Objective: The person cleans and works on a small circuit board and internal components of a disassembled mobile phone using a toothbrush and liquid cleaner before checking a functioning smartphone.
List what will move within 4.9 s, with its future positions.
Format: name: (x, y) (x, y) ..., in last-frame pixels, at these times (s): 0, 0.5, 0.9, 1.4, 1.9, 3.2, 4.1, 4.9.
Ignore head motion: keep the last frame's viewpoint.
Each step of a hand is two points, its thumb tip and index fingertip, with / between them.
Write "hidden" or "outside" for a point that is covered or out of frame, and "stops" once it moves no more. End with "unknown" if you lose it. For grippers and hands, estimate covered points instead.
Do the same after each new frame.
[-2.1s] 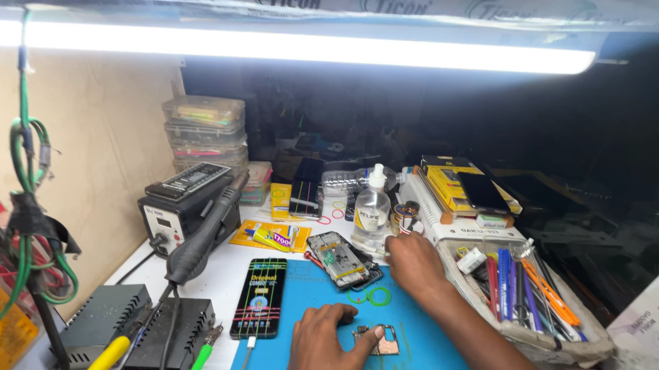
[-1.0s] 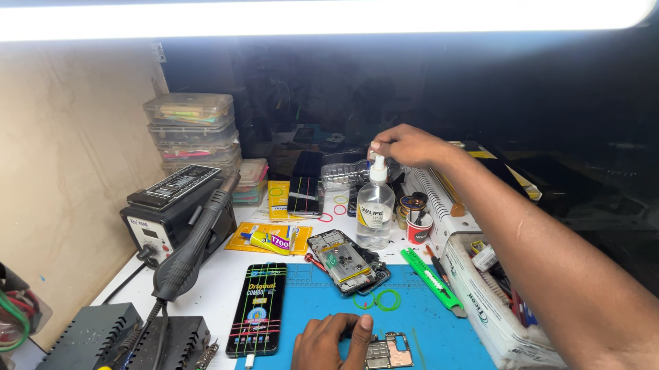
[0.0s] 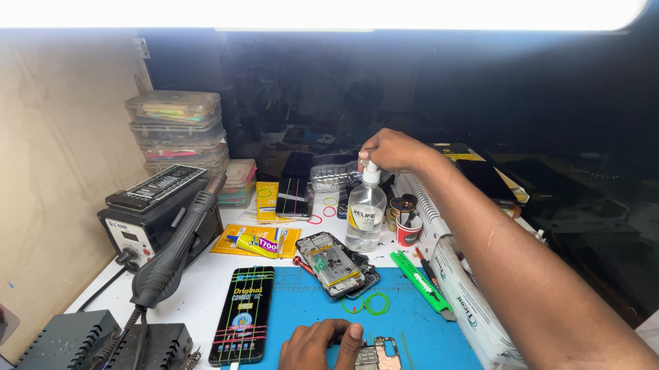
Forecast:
white and green toothbrush: hidden (369, 159) (401, 142) (405, 333) (434, 357) (414, 356) (437, 364) (425, 362)
left hand: (360, 327)/(349, 330) (356, 323)/(348, 329) (354, 319)/(347, 333) (341, 334)/(341, 330) (330, 336)/(330, 337) (325, 344)/(335, 328) (324, 349)/(335, 328) outside/(351, 329)
right hand: (360, 155)/(360, 166) (363, 153)/(363, 163) (367, 143)/(361, 149) (408, 340)/(380, 317) (419, 368)/(390, 347) outside/(388, 348) (438, 365)/(411, 343) outside/(399, 348)

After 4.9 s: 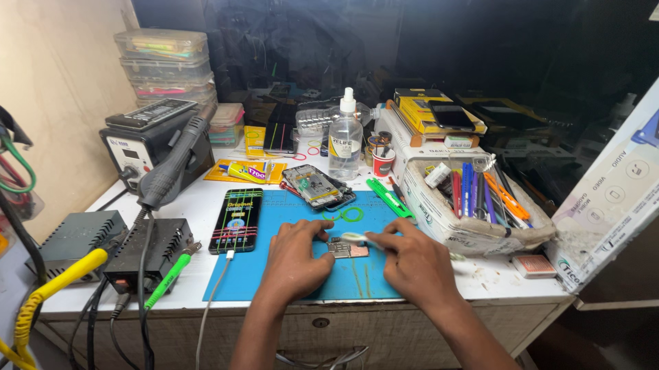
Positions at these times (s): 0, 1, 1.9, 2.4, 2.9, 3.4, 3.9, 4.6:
white and green toothbrush: (389, 245) (395, 226) (378, 235) (367, 243) (362, 231) (368, 223) (367, 239) (371, 228)
small circuit board with copper shield: (348, 248) (334, 232) (337, 250) (337, 252) (336, 247) (328, 243) (325, 239) (321, 238)
left hand: (326, 258)/(329, 224) (330, 243)/(322, 224) (331, 265)/(325, 219) (329, 263)/(320, 213) (326, 257)/(318, 213) (323, 256)/(312, 215) (315, 249)/(303, 210) (312, 248)/(302, 216)
right hand: (393, 251)/(368, 235) (395, 232)/(381, 212) (380, 241)/(360, 224) (381, 252)/(344, 234) (377, 238)/(345, 225) (370, 226)/(357, 216) (368, 235)/(353, 230) (370, 232)/(353, 219)

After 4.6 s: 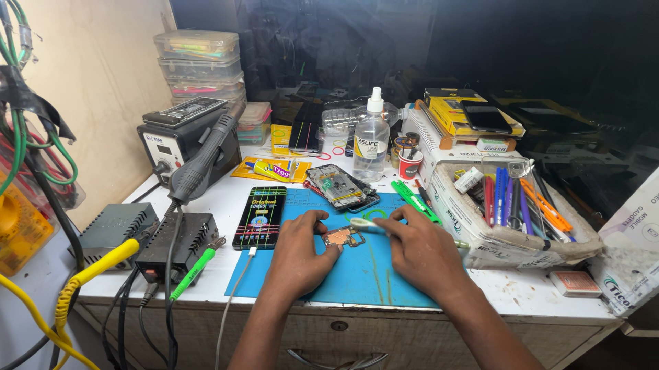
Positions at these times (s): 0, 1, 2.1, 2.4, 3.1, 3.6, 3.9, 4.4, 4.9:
white and green toothbrush: (394, 231) (395, 222) (397, 215) (380, 241) (381, 237) (378, 242) (379, 243) (392, 227) (399, 211)
small circuit board with copper shield: (343, 238) (347, 237) (352, 245) stops
left hand: (334, 248)/(324, 216) (339, 245)/(325, 216) (364, 264)/(330, 247) (336, 252)/(328, 215) (337, 263)/(332, 216) (337, 260)/(331, 214) (339, 260)/(328, 214) (336, 260)/(330, 214) (334, 257)/(339, 211)
right hand: (393, 235)/(376, 221) (397, 228)/(378, 214) (403, 222)/(385, 204) (390, 245)/(364, 231) (386, 246)/(361, 233) (388, 249)/(360, 238) (387, 246)/(363, 237) (391, 231)/(372, 217) (397, 212)/(391, 203)

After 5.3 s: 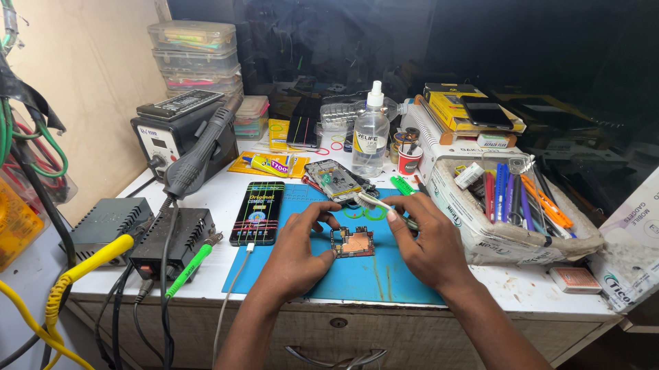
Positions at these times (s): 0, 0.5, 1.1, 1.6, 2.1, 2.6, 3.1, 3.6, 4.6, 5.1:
white and green toothbrush: (397, 212) (390, 227) (395, 236) (390, 228) (399, 213) (395, 233) (396, 229) (396, 226) (398, 237) (400, 241)
small circuit board with copper shield: (352, 243) (351, 245) (350, 244) (347, 230) (349, 232) stops
left hand: (330, 255)/(338, 208) (330, 256)/(334, 210) (323, 245)/(327, 209) (329, 247)/(325, 214) (348, 247)/(333, 224) (343, 243)/(329, 225) stops
right hand: (391, 214)/(385, 203) (381, 228)/(375, 215) (384, 239)/(380, 234) (383, 227)/(380, 221) (393, 217)/(387, 208) (390, 231)/(383, 226) (388, 230)/(380, 225) (386, 228)/(377, 222) (390, 237)/(381, 233) (391, 239)/(385, 236)

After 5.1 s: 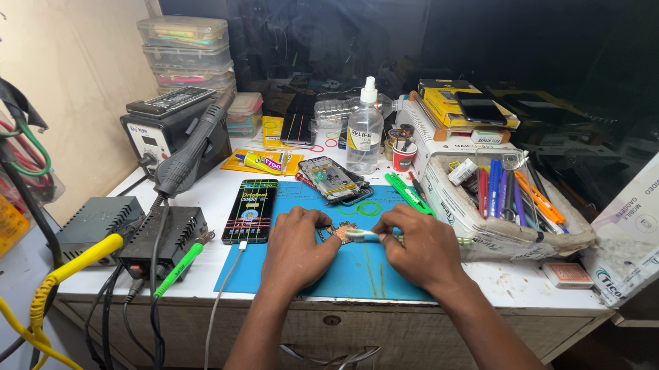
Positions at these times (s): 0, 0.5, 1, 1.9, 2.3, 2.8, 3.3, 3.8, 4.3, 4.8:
white and green toothbrush: (393, 237) (399, 234) (376, 243) (384, 227) (394, 226) (385, 228) (391, 214) (391, 211) (395, 209) (400, 201)
small circuit board with copper shield: (341, 234) (339, 233) (338, 234) (350, 236) (350, 237) (345, 235) (332, 224) (335, 225) (320, 216) (325, 224)
left hand: (336, 239)/(325, 223) (331, 241)/(327, 218) (322, 247)/(325, 215) (331, 247)/(327, 210) (341, 249)/(330, 214) (339, 249)/(328, 215) (324, 237)/(324, 208) (333, 231)/(324, 222) (321, 221)/(318, 212) (322, 226)/(320, 215)
right hand: (385, 236)/(379, 233) (392, 232)/(388, 230) (372, 250)/(355, 241) (377, 227)/(367, 220) (386, 225)/(380, 222) (379, 225)/(373, 221) (383, 217)/(380, 210) (386, 211)/(382, 204) (389, 208)/(387, 199) (397, 201)/(397, 192)

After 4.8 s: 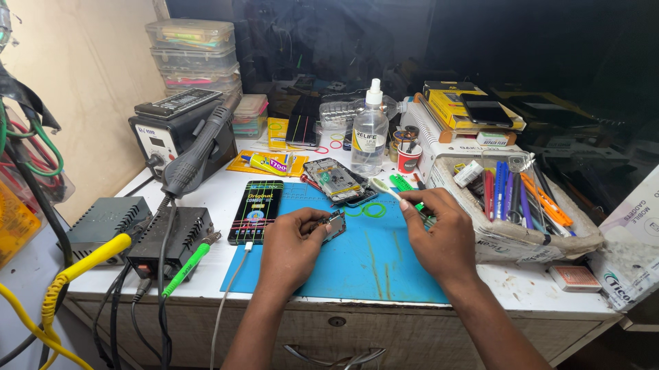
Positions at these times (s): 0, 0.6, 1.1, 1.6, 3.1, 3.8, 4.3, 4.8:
white and green toothbrush: (406, 203) (435, 177) (405, 185) (364, 217) (370, 217) (404, 176) (381, 145) (368, 161)
small circuit board with copper shield: (331, 226) (333, 228) (333, 227) (311, 211) (320, 222) (314, 215) (320, 207) (323, 204)
left hand: (327, 228)/(325, 217) (335, 232)/(329, 219) (335, 232)/(329, 218) (302, 200)/(315, 198) (272, 187)/(327, 209) (323, 222)/(318, 208) (321, 225)/(308, 196) (315, 228)/(323, 202)
right hand: (403, 204)/(402, 195) (436, 188)/(439, 168) (408, 202)/(411, 189) (387, 225)/(377, 217) (403, 222)/(382, 209) (425, 193)/(418, 185) (382, 175)/(383, 169) (367, 191)/(371, 180)

